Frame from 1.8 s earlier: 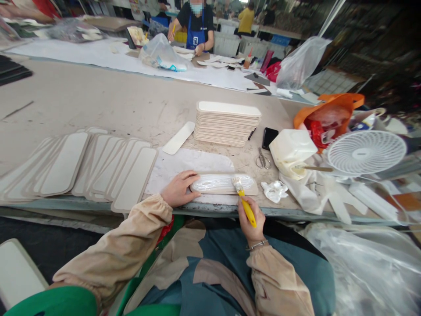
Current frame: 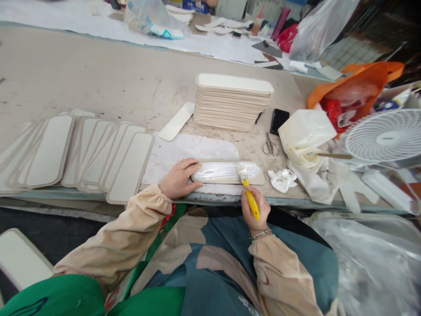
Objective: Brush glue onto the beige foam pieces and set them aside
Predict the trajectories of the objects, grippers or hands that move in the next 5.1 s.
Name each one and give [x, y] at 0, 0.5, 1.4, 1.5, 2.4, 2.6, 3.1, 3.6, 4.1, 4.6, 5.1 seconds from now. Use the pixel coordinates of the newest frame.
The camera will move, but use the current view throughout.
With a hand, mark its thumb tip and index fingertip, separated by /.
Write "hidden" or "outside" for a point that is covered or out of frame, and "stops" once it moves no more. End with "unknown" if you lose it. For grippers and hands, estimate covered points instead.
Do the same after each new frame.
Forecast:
yellow-handled glue brush: [249, 195] [250, 195] [249, 194] [250, 194] [281, 194] [251, 190] [218, 188] [229, 187] [252, 195] [247, 190] [270, 192]
beige rounded foam piece: [226, 173] [227, 173] [228, 173] [229, 173] [232, 173] stops
left hand: [201, 184]/[203, 166] [202, 184]/[204, 166] [201, 183]/[203, 166] [201, 183]/[203, 166] [200, 183]/[198, 157] [201, 184]/[198, 156] [200, 184]/[196, 153] stops
right hand: [244, 194]/[246, 188] [244, 194]/[246, 188] [244, 194]/[246, 188] [244, 194]/[246, 188] [274, 190]/[276, 187] [246, 192]/[247, 185] [212, 192]/[211, 183] [223, 190]/[222, 182] [247, 194]/[246, 187] [242, 191]/[240, 185] [264, 190]/[263, 184]

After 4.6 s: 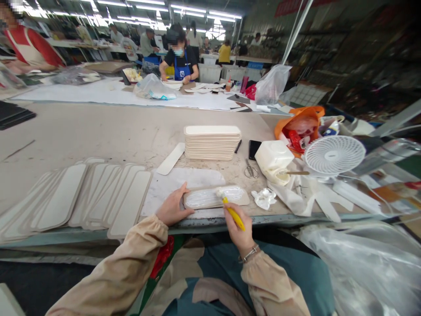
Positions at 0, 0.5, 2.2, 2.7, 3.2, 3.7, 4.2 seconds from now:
yellow-handled glue brush: [232, 211] [252, 211] [276, 207] [287, 211] [276, 206] [266, 199] [251, 193]
beige rounded foam piece: [215, 197] [216, 198] [230, 204] stops
thin cream foam strip: [171, 159] [171, 159] hidden [164, 152] [206, 189] [225, 199] [218, 196]
right hand: [227, 212]/[226, 207] [247, 209]/[246, 204] [273, 206]/[270, 201] [280, 206]/[276, 200] [267, 208]/[268, 200] [254, 201]/[261, 196] [242, 194]/[246, 190]

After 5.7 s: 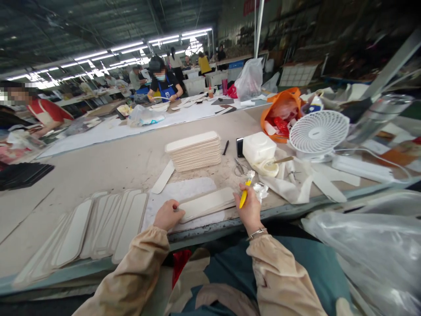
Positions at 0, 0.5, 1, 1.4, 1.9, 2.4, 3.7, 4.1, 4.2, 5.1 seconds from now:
yellow-handled glue brush: [245, 191] [246, 191] [240, 197] [242, 199] [248, 196] [246, 198] hidden [251, 194] [248, 195] [252, 196]
thin cream foam strip: [207, 204] [202, 200] [199, 197] [202, 195] [199, 197] [199, 197] [208, 203] [209, 205] [205, 205] [210, 206]
left hand: [182, 212]/[179, 208] [179, 197]/[173, 192] [175, 183]/[172, 177] [174, 180]/[171, 173] [172, 189]/[171, 184] [168, 194]/[168, 186] [177, 213]/[182, 205] [179, 217]/[182, 209] stops
right hand: [236, 194]/[240, 189] [235, 196]/[242, 191] [230, 203]/[237, 196] [228, 206]/[239, 200] [236, 199]/[245, 196] [234, 198]/[243, 196] unknown

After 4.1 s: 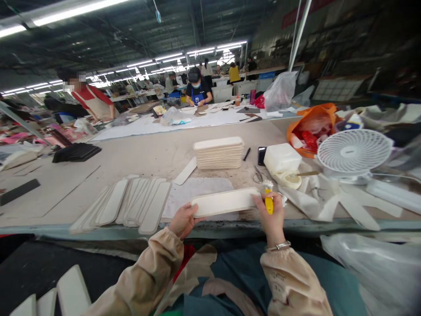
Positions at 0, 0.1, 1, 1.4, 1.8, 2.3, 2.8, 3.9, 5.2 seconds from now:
yellow-handled glue brush: [268, 198] [265, 199] [269, 200] [266, 197] [252, 175] [246, 128] [243, 132] [264, 216] [215, 201]
beige rounded foam piece: [225, 203] [222, 202] [225, 203] [220, 202] [210, 183] [213, 138] [214, 142] [219, 142] [219, 142]
thin cream foam strip: [225, 202] [222, 201] [225, 203] [220, 201] [210, 182] [213, 138] [214, 142] [219, 141] [219, 141]
left hand: [199, 205]/[202, 200] [198, 206]/[200, 199] [196, 205]/[200, 199] [192, 205]/[196, 200] [183, 185]/[187, 181] [192, 141]/[192, 137] [193, 144]/[192, 142] [186, 181]/[183, 179] [204, 214]/[201, 193]
right hand: [255, 198]/[265, 197] [254, 199]/[264, 198] [255, 199]/[266, 198] [251, 197]/[263, 196] [240, 174]/[251, 172] [236, 132]/[245, 130] [235, 136]/[241, 133] [252, 215]/[256, 213] [211, 199]/[210, 202]

